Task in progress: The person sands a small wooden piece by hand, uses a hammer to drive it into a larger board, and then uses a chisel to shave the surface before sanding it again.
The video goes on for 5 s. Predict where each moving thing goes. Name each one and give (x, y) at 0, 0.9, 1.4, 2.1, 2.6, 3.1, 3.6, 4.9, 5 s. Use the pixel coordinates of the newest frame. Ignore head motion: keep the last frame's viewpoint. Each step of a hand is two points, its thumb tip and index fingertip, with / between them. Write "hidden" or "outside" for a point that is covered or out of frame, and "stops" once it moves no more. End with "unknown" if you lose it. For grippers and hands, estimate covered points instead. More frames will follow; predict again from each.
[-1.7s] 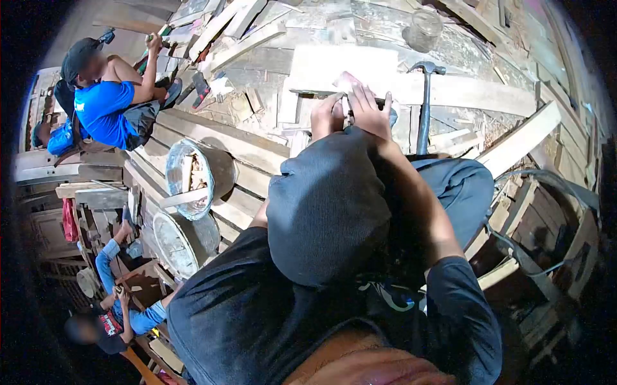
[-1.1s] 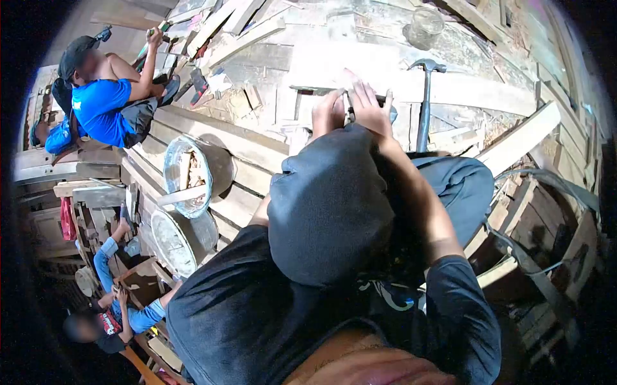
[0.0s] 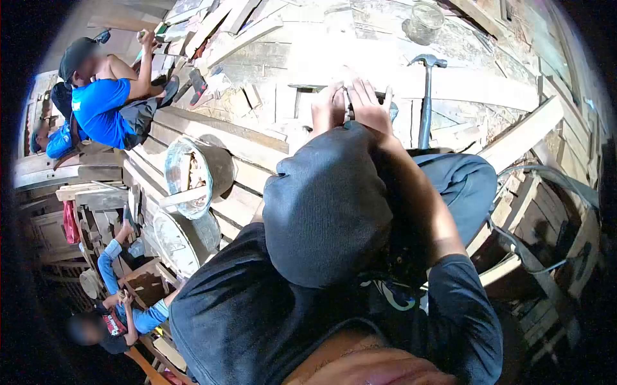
small tapered wooden peg: (346, 97) (346, 98) (346, 98) (346, 99) (346, 98) hidden hidden (256, 230) (264, 220)
reddish sandpaper piece: (348, 76) (346, 76) (349, 76) (350, 76) (352, 77) (347, 77) (342, 78) (224, 209) (224, 209)
left hand: (338, 91)/(340, 82) (339, 92)/(341, 83) (341, 93)/(340, 84) (341, 94)/(340, 86) (340, 90)/(340, 80) (342, 91)/(342, 82) (307, 68)/(302, 57) (262, 240)/(221, 254) (265, 237)/(225, 250)
right hand: (349, 106)/(352, 86) (349, 106)/(352, 88) (351, 102)/(354, 84) (351, 105)/(352, 88) (352, 102)/(354, 89) (351, 106)/(353, 86) (356, 90)/(355, 65) (263, 253)/(288, 156) (272, 237)/(296, 153)

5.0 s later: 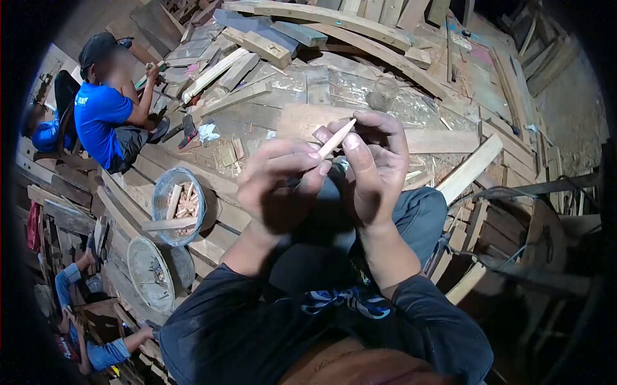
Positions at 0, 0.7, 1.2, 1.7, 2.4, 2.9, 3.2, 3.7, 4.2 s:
small tapered wooden peg: (336, 140) (313, 140) (274, 128) (345, 127) (358, 105) hidden hidden hidden hidden
left hand: (323, 164)/(311, 158) (294, 151)/(273, 125) (271, 132)/(272, 119) (298, 140)/(296, 130) (304, 113)/(309, 104) (318, 130)/(317, 125) (326, 133)/(326, 129) (326, 131)/(325, 128) (321, 138)/(321, 136)
right hand: (345, 139)/(352, 116) (329, 145)/(340, 132) (297, 160)/(308, 145) (364, 129)/(361, 112) (369, 105)/(368, 90) (338, 148)/(338, 132) (332, 156)/(334, 137) (330, 160)/(330, 135) (328, 162)/(330, 136)

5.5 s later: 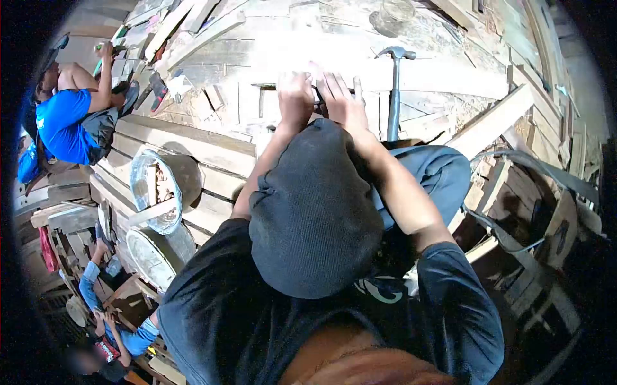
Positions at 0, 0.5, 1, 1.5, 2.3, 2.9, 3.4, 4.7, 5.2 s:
small tapered wooden peg: hidden hidden hidden hidden (297, 79) (312, 81) (328, 79) (329, 78) (328, 74)
left hand: (309, 79)/(308, 75) (309, 79)/(308, 76) (313, 76)/(313, 70) (306, 83)/(306, 76) (293, 80)/(295, 78) (307, 82)/(308, 68) (314, 84)/(313, 71) (324, 84)/(326, 84) (316, 80)/(319, 80)
right hand: (325, 102)/(321, 76) (321, 107)/(319, 77) (323, 107)/(319, 78) (320, 110)/(320, 79) (324, 106)/(319, 78) (323, 91)/(324, 80) (340, 78)/(341, 72) (348, 74)/(348, 68) (342, 78)/(342, 72)

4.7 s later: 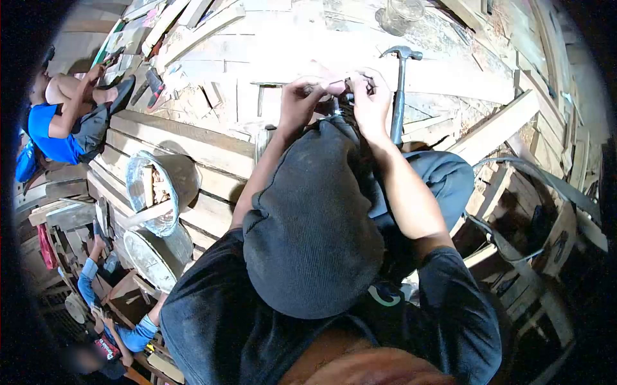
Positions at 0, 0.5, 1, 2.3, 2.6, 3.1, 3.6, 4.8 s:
left hand: (328, 86)/(329, 86) (319, 81)/(323, 81) (325, 88)/(326, 80) (321, 80)/(315, 76) (317, 81)/(315, 79) (318, 77)/(317, 68) (317, 82)/(315, 77) (319, 75)/(317, 73)
right hand: (354, 76)/(354, 70) (347, 79)/(347, 73) (344, 84)/(341, 73) (330, 98)/(329, 84) (332, 99)/(331, 85) (330, 98)/(331, 83) stops

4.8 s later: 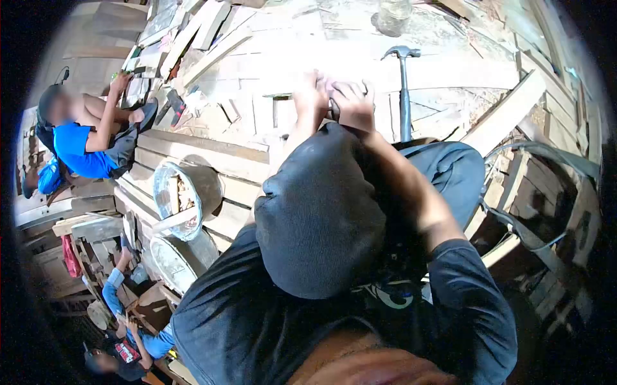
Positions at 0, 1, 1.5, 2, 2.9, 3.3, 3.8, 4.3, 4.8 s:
small tapered wooden peg: hidden hidden (309, 95) (328, 87) (328, 81) (328, 80) (321, 88) hidden hidden
reddish sandpaper piece: (325, 84) (327, 86) (321, 81) (312, 77) (312, 77) (312, 77) (311, 76) (330, 84) (322, 80)
left hand: (321, 82)/(319, 80) (317, 89)/(318, 83) (304, 97)/(304, 96) (326, 87)/(330, 91) (320, 86)/(323, 82) (313, 84)/(314, 82) (314, 88)/(313, 82) (323, 77)/(323, 74) (320, 85)/(319, 86)
right hand: (329, 104)/(331, 91) (332, 101)/(331, 90) (335, 98)/(333, 91) (333, 83)/(328, 80) (337, 79)/(338, 73) (339, 79)/(339, 71) (332, 90)/(327, 84) (335, 105)/(329, 91) (334, 102)/(330, 92)

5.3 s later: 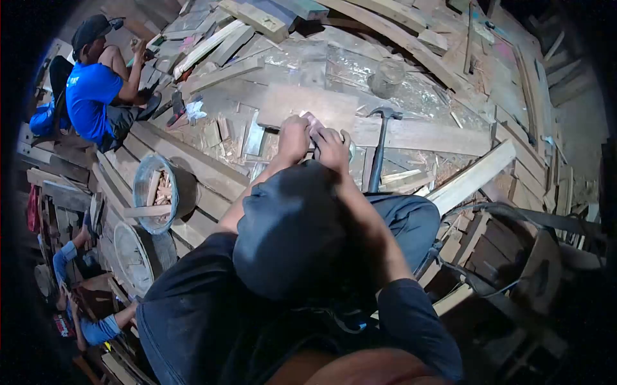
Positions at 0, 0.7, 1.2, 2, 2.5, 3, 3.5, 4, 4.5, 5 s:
small tapered wooden peg: hidden hidden (271, 120) (211, 221) (212, 261) (259, 310) (406, 136) hidden hidden hidden
wide rectangular wooden board: (308, 107) (308, 107) (308, 107) (308, 107) (308, 107) (308, 107) (308, 107) (307, 112) (298, 118) (299, 108)
left hand: (309, 126)/(307, 125) (313, 123)/(311, 122) (268, 122)/(274, 116) (204, 241)/(179, 227) (212, 266)/(189, 273) (220, 301)/(209, 300) (245, 109)/(246, 110) (267, 110)/(263, 111) (260, 120)/(256, 119) (298, 122)/(301, 114)
right hand: (317, 146)/(314, 133) (317, 144)/(314, 135) (316, 141)/(313, 127) (223, 228)/(236, 188) (216, 272)/(238, 245) (266, 317)/(298, 309) (410, 130)/(411, 120) (337, 132)/(349, 124) (329, 134)/(343, 125) (343, 113)/(338, 105)

